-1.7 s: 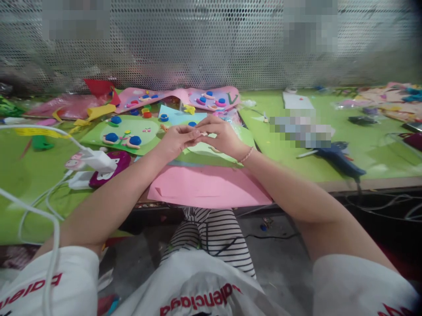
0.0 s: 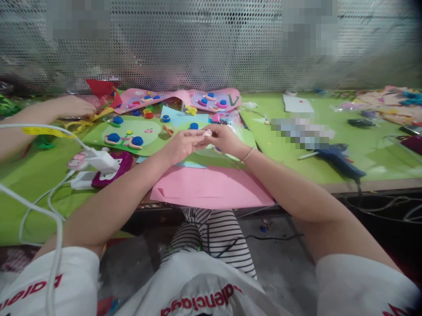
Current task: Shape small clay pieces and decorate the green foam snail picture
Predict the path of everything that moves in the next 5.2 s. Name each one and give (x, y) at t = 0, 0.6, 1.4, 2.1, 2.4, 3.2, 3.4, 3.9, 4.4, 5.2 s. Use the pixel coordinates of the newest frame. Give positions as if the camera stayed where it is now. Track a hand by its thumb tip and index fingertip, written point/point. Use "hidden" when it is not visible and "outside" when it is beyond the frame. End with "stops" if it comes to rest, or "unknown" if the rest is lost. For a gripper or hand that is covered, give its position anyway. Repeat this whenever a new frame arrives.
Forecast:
small pale pink clay piece: (207, 133) (200, 135) (202, 136) (207, 130) (205, 133) (219, 117) (209, 126) (210, 127) (206, 132) (200, 130)
left hand: (207, 136)/(209, 133) (204, 129)/(202, 135) (200, 123)/(203, 131) (201, 122)/(209, 130) (195, 115)/(211, 125) (201, 123)/(213, 137) (207, 128)/(213, 138) (208, 136)/(209, 138) (202, 133)/(210, 135) (201, 126)/(204, 131)
right hand: (199, 138)/(201, 138) (200, 137)/(196, 132) (200, 135)/(196, 125) (209, 117)/(206, 120) (199, 136)/(196, 125) (215, 110)/(211, 114) (206, 121)/(201, 119) (211, 116)/(204, 121) (199, 138)/(198, 139) (202, 136)/(192, 126)

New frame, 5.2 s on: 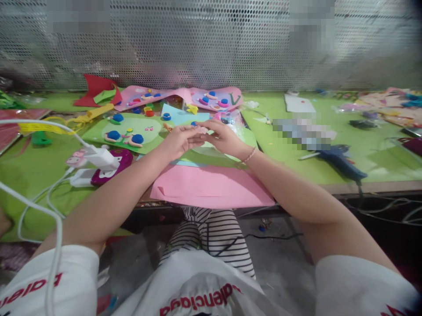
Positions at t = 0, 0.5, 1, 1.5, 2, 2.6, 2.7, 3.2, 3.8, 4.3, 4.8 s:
left hand: (202, 125)/(205, 130) (204, 128)/(201, 129) (207, 127)/(209, 138) (209, 134)/(208, 139) (198, 120)/(202, 128) (207, 125)/(210, 137) (209, 127)/(211, 137) (207, 128)/(204, 137) (207, 130)/(207, 136) (205, 135)/(203, 134) (207, 139)/(201, 133)
right hand: (203, 135)/(194, 125) (202, 130)/(204, 129) (202, 136)/(198, 136) (200, 143)/(195, 132) (215, 119)/(211, 111) (203, 132)/(203, 135) (204, 129)/(203, 132) (203, 136)/(191, 127) (202, 135)/(191, 130) (201, 137)/(193, 132) (215, 117)/(217, 121)

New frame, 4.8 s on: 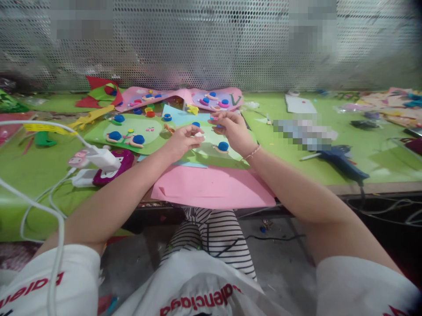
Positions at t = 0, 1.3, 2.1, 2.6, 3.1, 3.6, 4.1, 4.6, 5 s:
left hand: (207, 139)/(202, 133) (207, 130)/(199, 136) (208, 131)/(205, 137) (207, 130)/(204, 136) (207, 131)/(204, 135) (208, 133)/(209, 139) (211, 138)/(207, 144) (208, 130)/(210, 140) (212, 138)/(211, 144)
right hand: (215, 118)/(218, 121) (200, 139)/(193, 133) (203, 135)/(199, 136) (203, 134)/(202, 131) (211, 121)/(210, 118) (203, 139)/(196, 135) (201, 146)/(192, 131) (203, 137)/(199, 137) (205, 133)/(203, 137)

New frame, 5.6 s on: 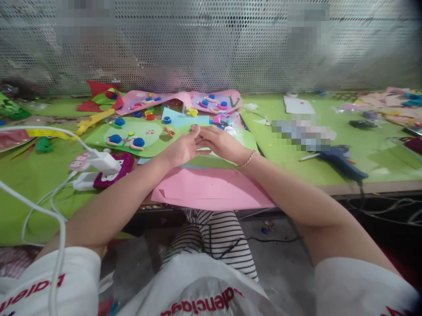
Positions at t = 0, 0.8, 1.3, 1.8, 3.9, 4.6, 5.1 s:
left hand: (200, 122)/(214, 133) (192, 114)/(209, 127) (199, 119)/(212, 135) (189, 113)/(216, 130) (200, 139)/(219, 137) (201, 132)/(220, 130) (193, 126)/(216, 128)
right hand: (200, 141)/(190, 133) (204, 137)/(192, 116) (202, 140)/(194, 118) (193, 156)/(184, 126) (191, 167)/(176, 136) (196, 146)/(185, 129) (197, 148)/(187, 127)

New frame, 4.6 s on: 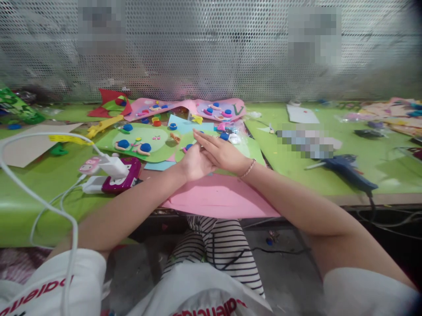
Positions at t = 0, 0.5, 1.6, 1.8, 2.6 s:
left hand: (207, 139)/(225, 137) (199, 134)/(221, 135) (197, 137)/(216, 134) (202, 138)/(222, 136) (196, 139)/(211, 132)
right hand: (202, 153)/(191, 136) (203, 154)/(193, 134) (198, 166)/(188, 137) (201, 158)/(192, 129) (195, 172)/(180, 148)

